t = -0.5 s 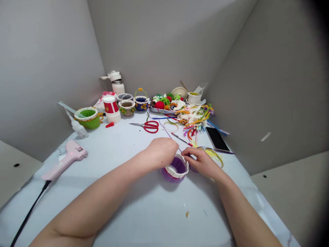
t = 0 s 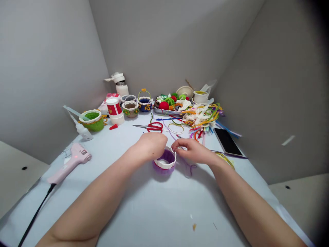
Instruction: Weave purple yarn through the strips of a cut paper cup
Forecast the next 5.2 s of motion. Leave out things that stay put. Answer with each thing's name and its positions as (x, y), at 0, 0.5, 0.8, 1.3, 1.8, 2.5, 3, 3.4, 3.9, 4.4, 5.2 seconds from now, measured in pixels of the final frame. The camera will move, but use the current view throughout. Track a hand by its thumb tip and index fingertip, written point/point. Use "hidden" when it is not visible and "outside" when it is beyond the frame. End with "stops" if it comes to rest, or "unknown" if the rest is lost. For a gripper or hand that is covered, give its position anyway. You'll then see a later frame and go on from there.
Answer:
cut paper cup woven with purple yarn: (164, 161) (168, 162) (169, 164) (168, 164) (175, 164) (177, 169) (177, 170) (177, 169) (169, 164) (166, 167) (165, 169)
purple yarn strand: (190, 169) (190, 169) (190, 170) (188, 169) (189, 171) (191, 172) (190, 172) (190, 172) (190, 172) (188, 179) (188, 179)
left hand: (160, 147)/(160, 149) (161, 149)/(161, 150) (164, 152)/(163, 150) (170, 152)/(169, 150) (180, 161)/(177, 141) (184, 163)/(182, 149) (182, 162)/(182, 149) (182, 162)/(182, 149) (169, 174)/(170, 170) (164, 167)/(164, 173) (161, 167)/(158, 172)
right hand: (178, 152)/(174, 153) (175, 152)/(174, 153) (174, 154)/(173, 154) (175, 154)/(174, 156) (176, 154)/(172, 155) (180, 156)/(173, 156) (179, 156)/(173, 156) (179, 155)/(173, 156) (176, 157)/(172, 158) (171, 174)/(166, 166) (165, 170)/(166, 172)

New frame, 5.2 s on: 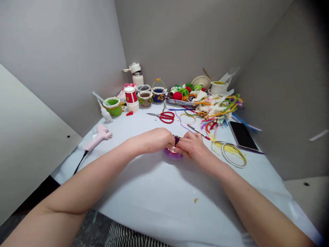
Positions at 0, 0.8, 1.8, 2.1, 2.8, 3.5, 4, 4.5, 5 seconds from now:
left hand: (170, 146)/(167, 151) (175, 149)/(175, 150) (173, 137)/(173, 140) (173, 137)/(173, 140) (176, 137)/(170, 136) (168, 145)/(166, 149) (172, 148)/(167, 149) (171, 149)/(172, 150) (172, 149)/(166, 151)
right hand: (174, 149)/(175, 152) (182, 144)/(179, 141) (182, 137)/(182, 140) (181, 137)/(182, 141) (180, 137)/(183, 137) (186, 147)/(186, 154) (183, 148)/(183, 154) (183, 152)/(178, 152) (181, 151)/(183, 156)

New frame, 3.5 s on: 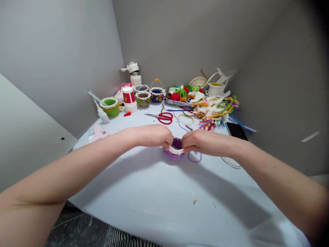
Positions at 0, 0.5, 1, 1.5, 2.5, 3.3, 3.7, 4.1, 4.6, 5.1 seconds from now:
left hand: (168, 147)/(165, 151) (171, 150)/(166, 151) (171, 151)/(172, 152) (172, 151)/(166, 152) (172, 153)/(173, 154) (175, 156)/(173, 156) (179, 133)/(182, 129) (174, 137)/(176, 138) (175, 138)/(180, 137) (178, 137)/(180, 140)
right hand: (186, 149)/(185, 156) (183, 149)/(182, 156) (183, 154)/(177, 153) (181, 153)/(182, 157) (181, 156)/(177, 154) (182, 153)/(181, 154) (193, 137)/(188, 133) (185, 146)/(177, 140) (190, 142)/(187, 143) (193, 140)/(192, 146)

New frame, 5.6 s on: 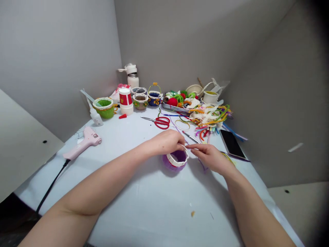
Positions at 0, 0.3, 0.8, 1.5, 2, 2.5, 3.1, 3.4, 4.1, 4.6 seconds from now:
purple yarn strand: (201, 165) (202, 167) (203, 168) (188, 163) (193, 163) (199, 164) (202, 165) (201, 166) stops
right hand: (191, 150)/(186, 150) (193, 157)/(185, 157) (193, 156)/(190, 159) (186, 153)/(187, 158) (196, 158)/(191, 162) (196, 154)/(195, 158) (195, 154)/(192, 156) (192, 157)/(191, 161) (187, 154)/(184, 156) (192, 154)/(190, 158)

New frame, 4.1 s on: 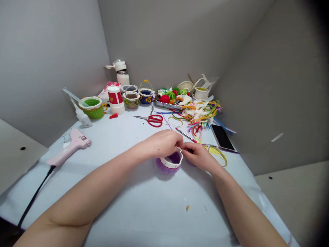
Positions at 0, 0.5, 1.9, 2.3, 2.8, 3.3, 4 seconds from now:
purple yarn strand: (191, 164) (193, 164) (189, 158) (186, 148) (184, 142) (186, 147) (198, 163)
right hand: (180, 150)/(177, 153) (184, 150)/(183, 154) (192, 154)/(188, 158) (188, 157)/(188, 162) (183, 153)/(182, 157) (184, 153)/(183, 158) (185, 148)/(186, 153)

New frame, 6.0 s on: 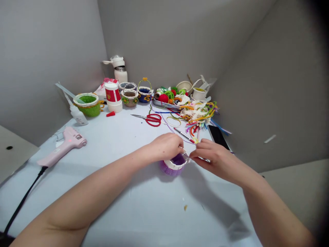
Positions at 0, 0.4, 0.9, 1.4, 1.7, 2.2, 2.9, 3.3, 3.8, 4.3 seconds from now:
purple yarn strand: (191, 159) (193, 156) (194, 147) (186, 146) (185, 143) (186, 145) (193, 150) (203, 165) (184, 151) (191, 152)
left hand: (184, 151)/(181, 153) (187, 154)/(192, 154) (186, 151)/(186, 154) (175, 149)/(175, 151) (173, 148)/(171, 150) (181, 149)/(181, 152) (183, 151)/(181, 155) (182, 152)/(179, 154) (179, 150)/(178, 153) (185, 153)/(180, 154)
right hand: (195, 158)/(192, 162) (194, 160)/(191, 163) (194, 161)/(191, 165) (188, 155)/(185, 158) (184, 152)/(181, 155) (184, 154)/(181, 155) (194, 159)/(192, 163) (189, 151)/(190, 158) (185, 153)/(186, 158) (198, 164)/(189, 163)

